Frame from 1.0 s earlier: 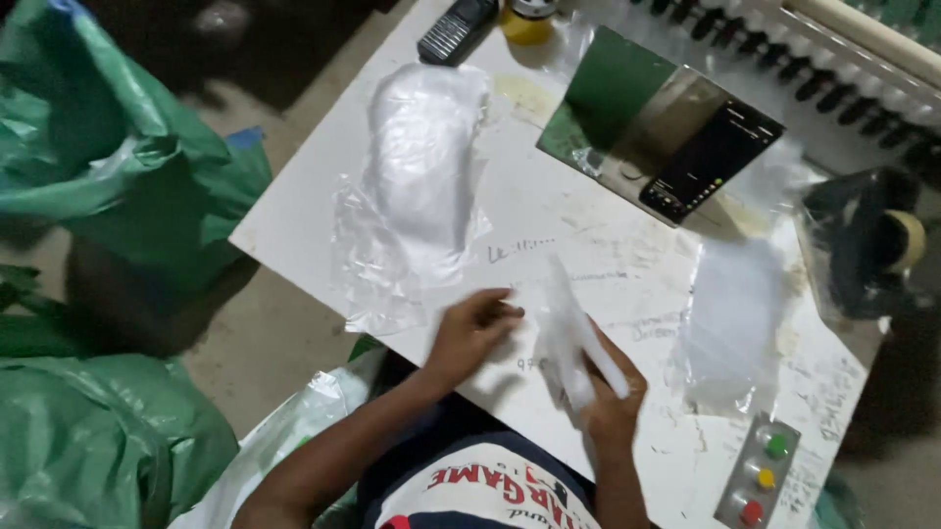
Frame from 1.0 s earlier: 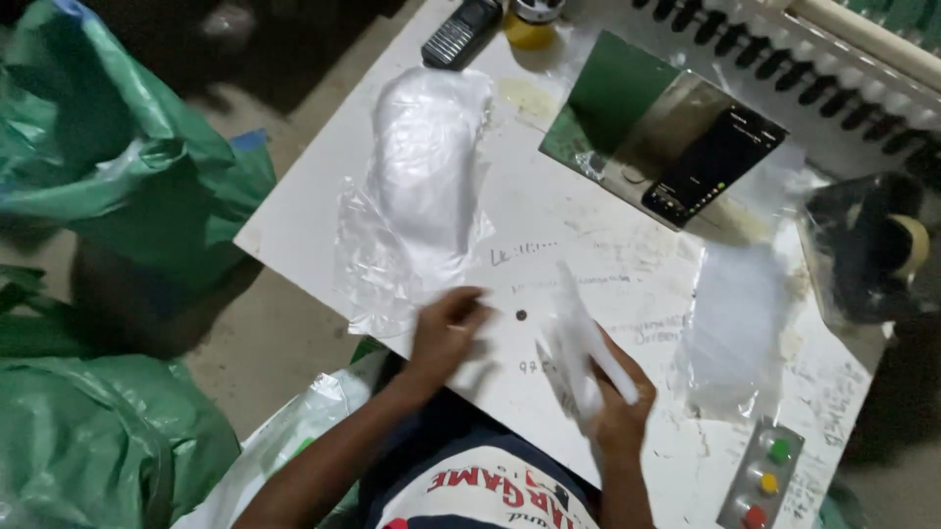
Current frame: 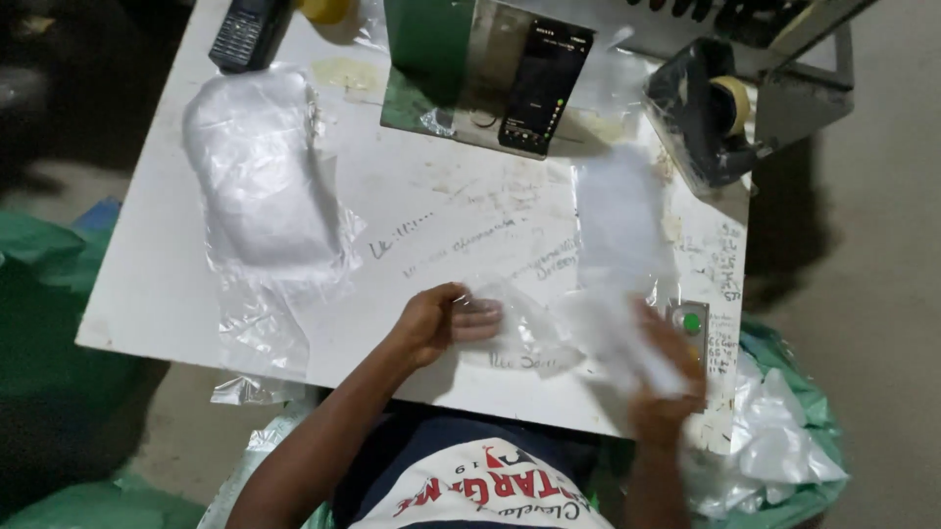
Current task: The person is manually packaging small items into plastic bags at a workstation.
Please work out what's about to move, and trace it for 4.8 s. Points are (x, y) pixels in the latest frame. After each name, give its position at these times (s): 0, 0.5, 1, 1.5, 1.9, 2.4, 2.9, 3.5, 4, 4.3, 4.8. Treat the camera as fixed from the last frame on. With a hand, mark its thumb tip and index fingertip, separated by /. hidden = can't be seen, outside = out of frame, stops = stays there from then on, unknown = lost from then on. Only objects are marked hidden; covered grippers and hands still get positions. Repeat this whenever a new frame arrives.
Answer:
folded stack of white plastic bags: (629, 344) (569, 326) (519, 313) (498, 249) (509, 252) (428, 217) (443, 200) (429, 206) stops
stack of white plastic bags: (619, 228) (619, 228) (619, 228) (619, 228) (619, 228) (619, 228) (619, 228) (612, 230) (556, 297) (604, 226) (544, 249)
clear plastic packing bag: (515, 323) (485, 297) (509, 321) (485, 232) (505, 245) (429, 217) (446, 201) (432, 206) stops
left hand: (465, 286)/(470, 298) (453, 301)/(448, 293) (494, 296)/(501, 285) (530, 291)/(532, 280) (542, 317)/(546, 309) (422, 238)/(425, 209) (416, 218)/(409, 182) (422, 236)/(408, 194) (579, 292)/(527, 237) (576, 271)/(559, 247) (505, 272)/(497, 273)
right hand: (627, 349)/(639, 324) (554, 348)/(558, 307) (530, 322)/(508, 307) (524, 282)/(524, 263) (534, 280)/(528, 289) (455, 218)/(443, 201) (394, 204)/(404, 158) (606, 219)/(660, 202) (554, 281)/(567, 262) (575, 267)/(594, 262) (562, 301)/(590, 262)

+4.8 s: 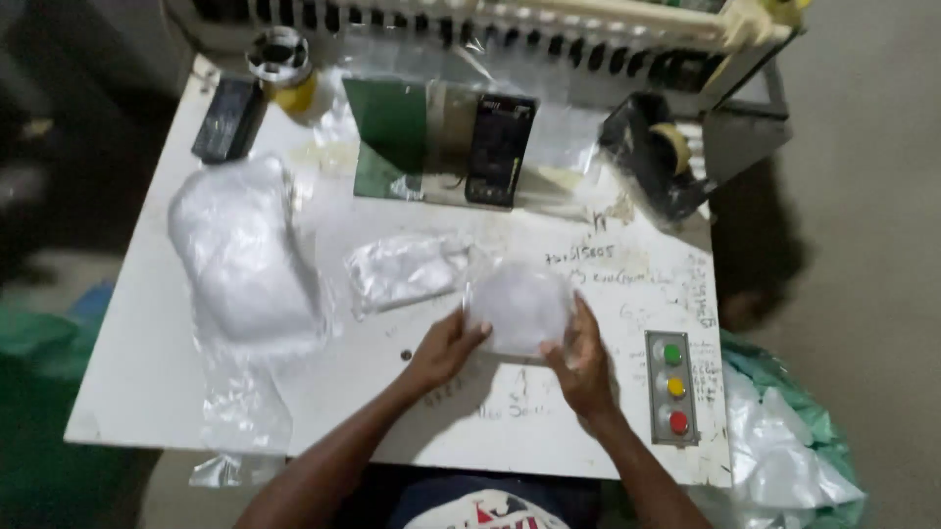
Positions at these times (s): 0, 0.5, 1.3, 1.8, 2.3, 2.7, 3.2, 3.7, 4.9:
stack of white plastic bags: (520, 309) (483, 345) (522, 381) (723, 382) (556, 380) (588, 370) (574, 338) (538, 314) (475, 367)
clear plastic packing bag: hidden hidden (288, 339) (522, 344) (501, 362) (536, 377) (561, 327) (536, 305) (478, 360)
left hand: (486, 335)/(480, 336) (475, 340)/(468, 336) (270, 332)/(270, 337) (494, 328)/(507, 341) (489, 347)/(489, 349) (517, 362)/(507, 365) (536, 340)/(530, 340) (551, 388)/(556, 384) (527, 392)/(525, 391)
right hand: (544, 357)/(567, 316) (486, 352)/(490, 336) (522, 381)/(528, 355) (706, 388)/(731, 370) (568, 406)/(562, 360) (590, 366)/(584, 344) (579, 352)/(592, 328) (579, 339)/(541, 321) (592, 309)/(597, 277)

